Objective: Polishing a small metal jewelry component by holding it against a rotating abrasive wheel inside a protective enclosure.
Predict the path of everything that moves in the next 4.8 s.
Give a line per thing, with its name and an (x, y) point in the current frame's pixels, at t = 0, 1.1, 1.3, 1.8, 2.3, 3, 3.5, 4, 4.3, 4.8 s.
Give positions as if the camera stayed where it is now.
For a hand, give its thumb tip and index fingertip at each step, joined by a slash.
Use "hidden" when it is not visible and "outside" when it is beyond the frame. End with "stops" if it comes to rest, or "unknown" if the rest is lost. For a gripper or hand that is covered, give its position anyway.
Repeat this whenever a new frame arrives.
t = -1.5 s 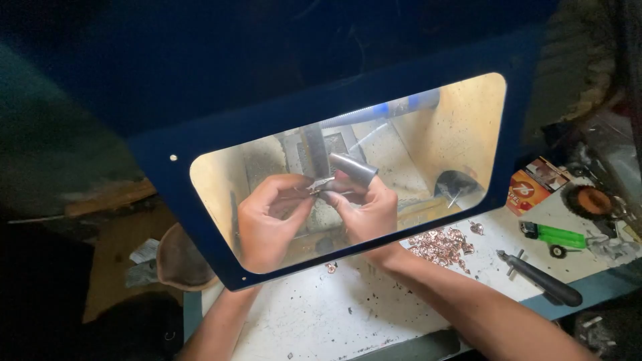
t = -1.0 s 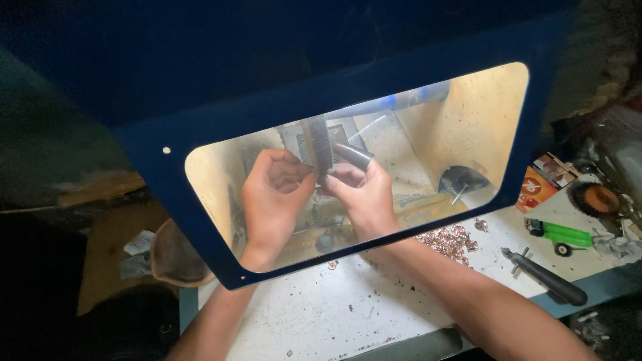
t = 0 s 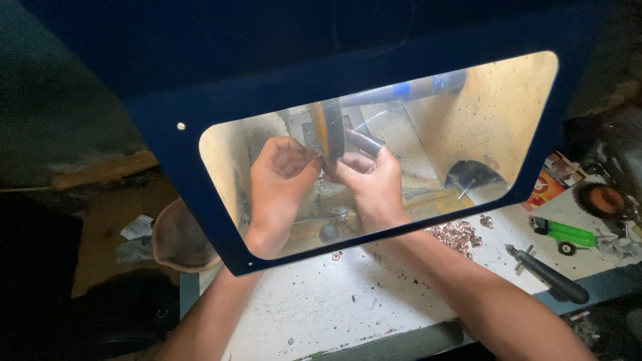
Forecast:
small metal jewelry piece: (322, 168) (325, 166) (323, 167) (327, 171) (335, 177) (325, 167) (324, 171) (333, 167) (329, 168) (330, 179)
left hand: (319, 160)/(305, 149) (323, 165)/(300, 131) (321, 166)/(297, 133) (322, 179)/(295, 143) (334, 189)/(313, 164) (328, 171)/(307, 149) (326, 177)/(303, 154) (338, 170)/(312, 151) (330, 172)/(306, 152) (331, 189)/(301, 164)
right hand: (319, 159)/(346, 132) (320, 164)/(342, 135) (320, 163)/(342, 134) (333, 176)/(351, 153) (344, 181)/(361, 142) (327, 162)/(349, 129) (328, 168)/(352, 134) (333, 161)/(357, 129) (326, 160)/(351, 131) (342, 181)/(361, 136)

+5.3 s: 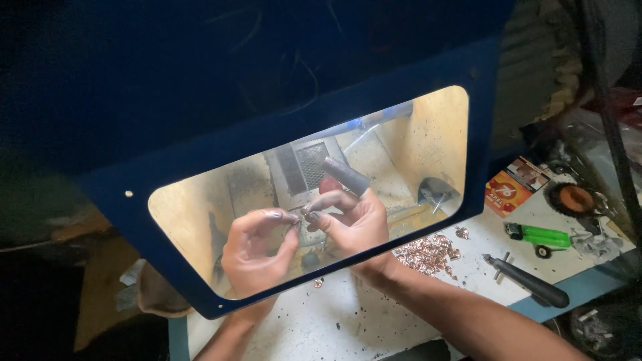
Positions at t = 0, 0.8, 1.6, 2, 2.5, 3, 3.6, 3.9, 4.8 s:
small metal jewelry piece: (304, 214) (299, 210) (291, 196) (288, 195) (294, 210) (297, 203) (288, 196) (289, 195) (293, 215)
left hand: (301, 230)/(281, 211) (296, 214)/(295, 209) (290, 195)/(298, 194) (287, 191)/(292, 191) (287, 210)/(290, 218) (291, 203)/(293, 200) (283, 189)/(292, 189) (283, 191)/(287, 190) (286, 223)/(278, 215)
right hand: (306, 212)/(327, 161) (301, 218)/(328, 162) (293, 199)/(325, 150) (286, 200)/(321, 152) (288, 229)/(282, 219) (293, 216)/(290, 227) (287, 198)/(285, 207) (286, 195)/(285, 206) (294, 228)/(286, 231)

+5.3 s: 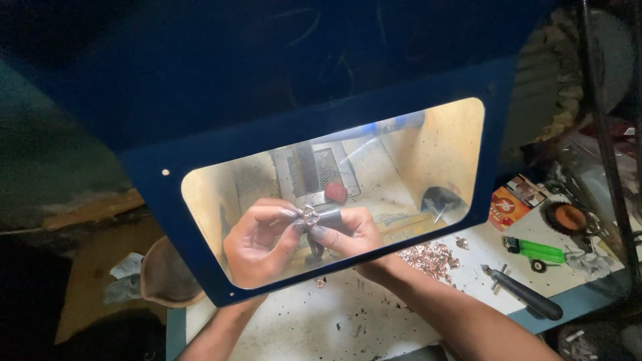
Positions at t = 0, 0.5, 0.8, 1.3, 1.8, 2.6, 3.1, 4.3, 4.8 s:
small metal jewelry piece: (310, 216) (311, 210) (335, 276) (403, 327) (390, 311) (394, 308) (531, 317) hidden (302, 201)
left hand: (302, 225)/(293, 214) (272, 208)/(284, 209) (259, 194)/(276, 194) (252, 202)/(277, 204) (261, 198)/(283, 201) (265, 194)/(288, 199) (270, 191)/(292, 198) (262, 193)/(286, 203) (295, 204)/(300, 197)
right hand: (309, 226)/(301, 232) (310, 224)/(307, 232) (335, 287)/(339, 303) (403, 345)/(391, 353) (394, 323)/(386, 304) (393, 318)/(387, 306) (490, 301)/(491, 306) (315, 288)/(305, 263) (298, 205)/(303, 180)

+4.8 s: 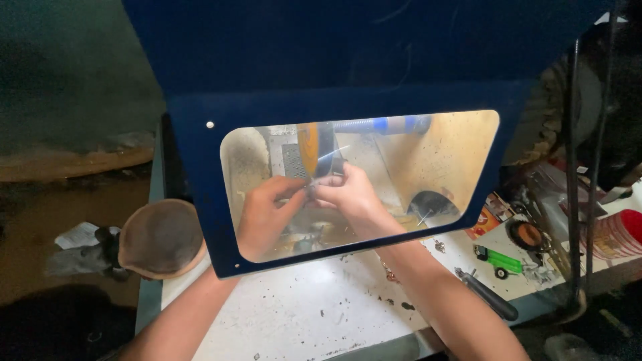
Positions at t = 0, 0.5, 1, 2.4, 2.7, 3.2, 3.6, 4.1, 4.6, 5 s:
small metal jewelry piece: (309, 188) (297, 179) (289, 179) (291, 180) (297, 179) (313, 193) (311, 195) (313, 192) (313, 185) (313, 185)
gray-green polishing compound lump: (303, 246) (303, 246) (303, 246) (316, 183) (320, 190) hidden hidden hidden hidden (326, 236)
left hand: (302, 190)/(307, 184) (291, 183)/(292, 173) (282, 174)/(284, 166) (289, 177)/(287, 167) (292, 180)/(288, 168) (307, 198)/(304, 185) (305, 197)/(310, 188) (309, 194)/(305, 178) (310, 186)/(304, 170) (308, 184)/(303, 168)
right hand: (305, 191)/(311, 167) (307, 216)/(313, 198) (306, 249)/(307, 209) (322, 183)/(339, 157) (321, 203)/(331, 189) (301, 208)/(296, 198) (319, 198)/(317, 213) (322, 198)/(317, 212) (313, 186)/(308, 191) (312, 181)/(310, 189)

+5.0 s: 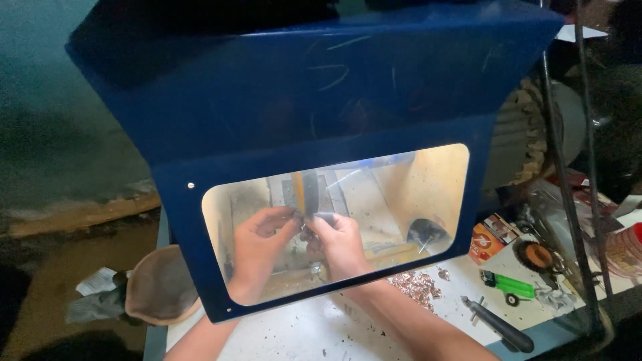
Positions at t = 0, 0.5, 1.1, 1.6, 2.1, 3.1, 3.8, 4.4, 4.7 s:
small metal jewelry piece: (303, 222) (303, 223) (305, 221) (299, 224) (303, 223) (300, 222) (299, 242) (294, 236) (301, 233)
left hand: (299, 221)/(294, 206) (300, 223)/(294, 208) (302, 221)/(295, 207) (296, 229)/(290, 217) (298, 226)/(294, 214) (297, 227)/(289, 212) (298, 243)/(298, 240) (294, 237)/(293, 235) (295, 231)/(297, 232)
right hand: (302, 218)/(300, 226) (301, 219)/(302, 233) (304, 217)/(302, 229) (300, 225)/(303, 242) (306, 225)/(300, 238) (299, 225)/(300, 241) (301, 245)/(297, 249) (303, 240)/(313, 247) (301, 231)/(312, 253)

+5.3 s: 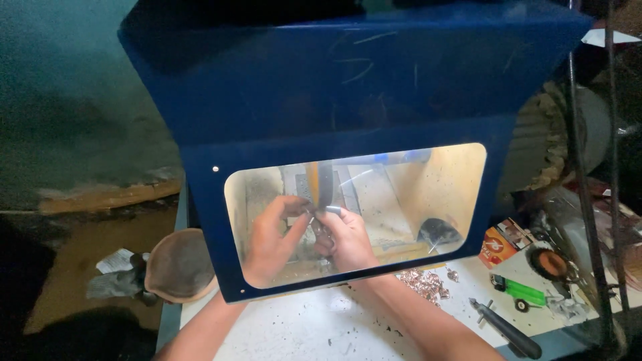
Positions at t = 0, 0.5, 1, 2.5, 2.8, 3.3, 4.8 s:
small metal jewelry piece: (311, 214) (312, 215) (312, 213) (317, 234) (312, 228) (311, 223) (310, 210)
left hand: (308, 216)/(307, 204) (308, 215)/(308, 202) (306, 211)/(306, 199) (317, 237)/(317, 229) (306, 226)/(309, 224) (306, 224)/(306, 222) (305, 207)/(309, 205)
right hand: (313, 208)/(319, 224) (311, 206)/(317, 223) (310, 205)/(317, 217) (317, 239)/(314, 252) (310, 235)/(310, 241) (316, 232)/(326, 191) (299, 209)/(326, 183)

